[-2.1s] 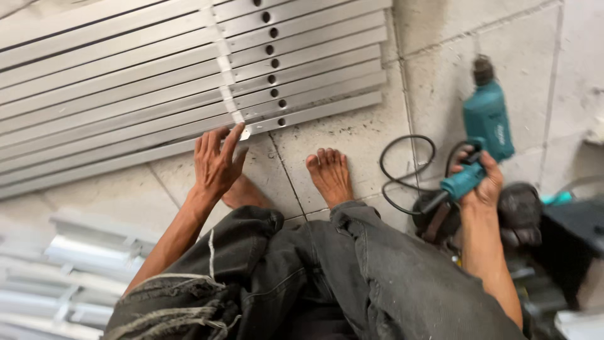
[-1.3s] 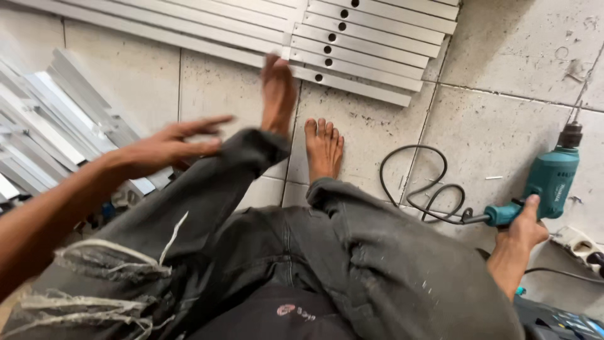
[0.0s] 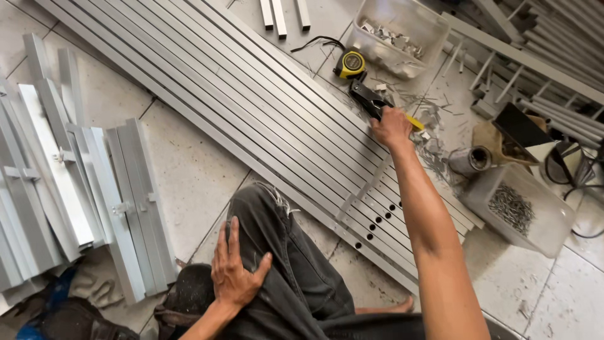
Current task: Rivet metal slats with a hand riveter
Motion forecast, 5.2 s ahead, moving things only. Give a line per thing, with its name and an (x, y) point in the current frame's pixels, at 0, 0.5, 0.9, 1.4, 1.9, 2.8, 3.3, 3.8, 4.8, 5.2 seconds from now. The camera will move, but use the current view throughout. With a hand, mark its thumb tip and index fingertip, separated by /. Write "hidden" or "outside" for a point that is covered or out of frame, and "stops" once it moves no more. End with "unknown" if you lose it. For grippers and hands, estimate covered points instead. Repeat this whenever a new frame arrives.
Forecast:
black hand riveter with yellow grips: (382, 107) (413, 117) outside outside (342, 296) (326, 309) (313, 313) (312, 315) (395, 305) (365, 267)
left hand: (269, 256)/(234, 220) (274, 257)/(240, 219) (385, 322)/(372, 264) outside/(348, 330) (338, 306)/(328, 292) (331, 284)/(322, 276) (337, 295)/(333, 281) (339, 297)/(334, 284) (415, 303)/(404, 266) (316, 222)/(321, 221)
right hand: (371, 118)/(383, 115) (412, 119)/(417, 121) (370, 319)/(374, 300) (515, 209)/(513, 199) (481, 209)/(496, 207) (529, 260)/(541, 249) (365, 325)/(361, 318) (362, 333)/(359, 329) (350, 323)/(353, 298) (379, 290)/(378, 283)

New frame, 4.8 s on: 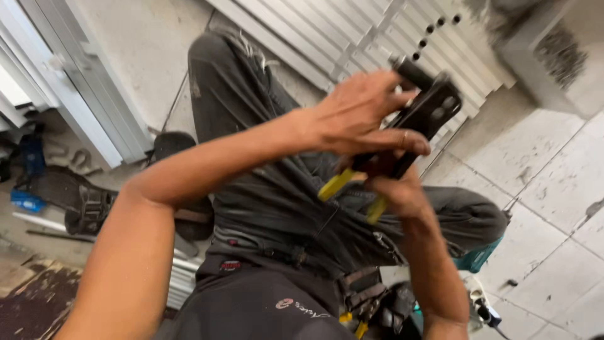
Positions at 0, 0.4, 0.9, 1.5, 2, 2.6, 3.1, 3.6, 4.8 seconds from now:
black hand riveter with yellow grips: (401, 137) (381, 128) (368, 125) (367, 120) (367, 123) (369, 126) (366, 125) (371, 126) (301, 117)
aluminium slat with drilled hole: (274, 45) (274, 45) (327, 83) outside stops
left hand: (426, 150)/(418, 110) (312, 78)/(319, 77) (326, 79)/(318, 87) (318, 73)/(319, 82) (342, 84)/(372, 103) (346, 93)/(373, 111) (341, 87)/(368, 106) (347, 89)/(372, 104) (310, 115)/(289, 122)
right hand: (345, 179)/(350, 154) (380, 150)/(381, 143) (368, 143)/(374, 141) (372, 140)/(378, 140) (375, 151)/(384, 137) (377, 161)/(389, 158) (368, 148)/(375, 145) (368, 162)/(377, 155) (561, 36)/(564, 23)

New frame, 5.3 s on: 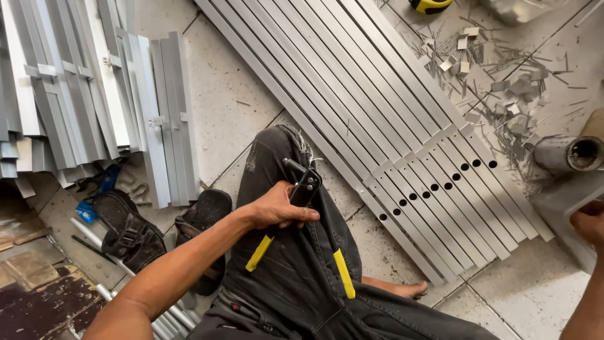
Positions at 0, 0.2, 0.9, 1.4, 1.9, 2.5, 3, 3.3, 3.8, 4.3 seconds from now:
black hand riveter with yellow grips: (304, 210) (299, 214) (322, 260) (312, 255) (400, 309) (391, 241) (392, 237) (392, 234) (388, 227) (391, 237)
aluminium slat with drilled hole: (302, 103) (302, 103) (302, 103) (302, 103) (302, 103) (367, 194) (369, 201) (365, 199) (346, 195) (318, 148)
left hand: (320, 219)/(304, 220) (317, 223)/(298, 222) (347, 277)/(343, 262) (341, 290)/(331, 259) (368, 228)/(380, 214) (359, 194)/(358, 188) (358, 181)/(366, 183) (358, 181)/(373, 182) (362, 189)/(370, 180) (385, 204)/(400, 231)
right hand: (567, 204)/(570, 202) (596, 212)/(599, 218) outside (340, 336)/(360, 330) (360, 304)/(372, 278) (382, 249)/(396, 248) (382, 244)/(397, 243) (383, 243)/(398, 245) (383, 239)/(394, 228) (374, 274)/(393, 254)

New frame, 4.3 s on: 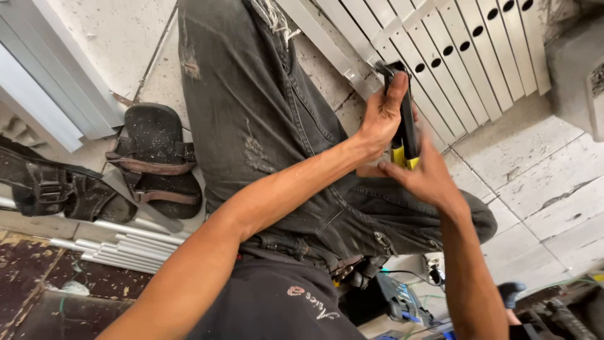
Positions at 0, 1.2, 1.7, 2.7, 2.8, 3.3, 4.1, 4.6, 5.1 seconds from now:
black hand riveter with yellow grips: (404, 118) (404, 123) (403, 122) (445, 163) (466, 169) (381, 189) (315, 142) (360, 177) (481, 192)
left hand: (401, 76)/(413, 108) (407, 81)/(415, 109) (404, 77)/(408, 106) (458, 175)/(439, 162) (474, 187)/(453, 175) (394, 198)/(377, 190) (348, 155)/(347, 143) (382, 199)/(390, 174) (419, 61)/(417, 51)
right hand: (384, 162)/(404, 136) (383, 162)/(397, 161) (381, 168)/(397, 149) (457, 218)/(419, 217) (534, 171)/(481, 168) (595, 50)/(602, 49) (482, 276)/(488, 274) (419, 272)/(492, 240) (437, 183)/(445, 167)

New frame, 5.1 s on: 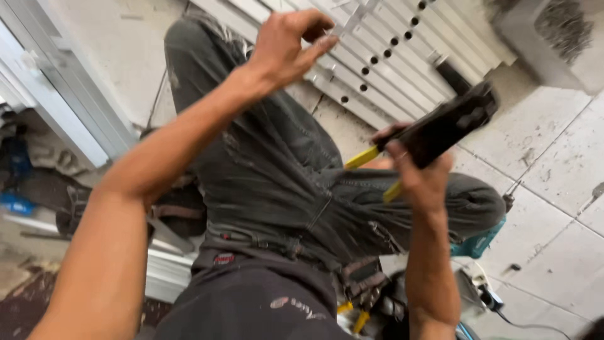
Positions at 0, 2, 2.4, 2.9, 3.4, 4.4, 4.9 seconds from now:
black hand riveter with yellow grips: (429, 137) (368, 69) (370, 73) (376, 89) (378, 92) (379, 100) (381, 98)
aluminium slat with drilled hole: (347, 57) hidden outside stops
right hand: (387, 137)/(392, 122) (361, 84)/(372, 72) (365, 94)/(378, 40) (377, 133)/(389, 137) (374, 134)/(386, 139) (364, 140)/(376, 138) (367, 136)/(376, 144)

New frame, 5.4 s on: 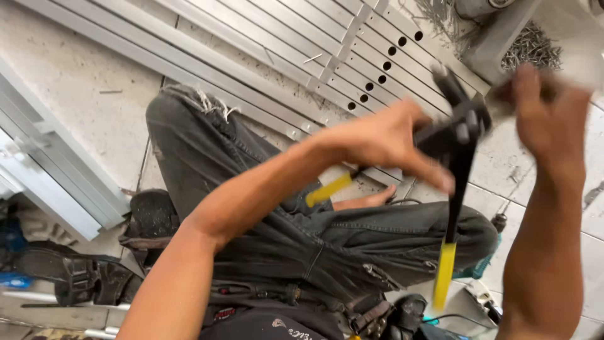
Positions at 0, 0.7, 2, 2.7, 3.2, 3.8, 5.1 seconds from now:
black hand riveter with yellow grips: (439, 165) (371, 226) (289, 181) (285, 185) (380, 229) (361, 142) (363, 122)
left hand: (439, 190)/(432, 173) (384, 244)/(367, 232) (318, 187)/(315, 178) (316, 191)/(310, 180) (396, 247)/(385, 216) (299, 74)/(303, 78) (315, 83)/(324, 83)
right hand: (524, 75)/(505, 89) (495, 65)/(503, 67) (356, 272)/(347, 257) (330, 257)/(351, 213) (341, 233)/(340, 213) (354, 164)/(353, 158) (361, 143)/(367, 145)

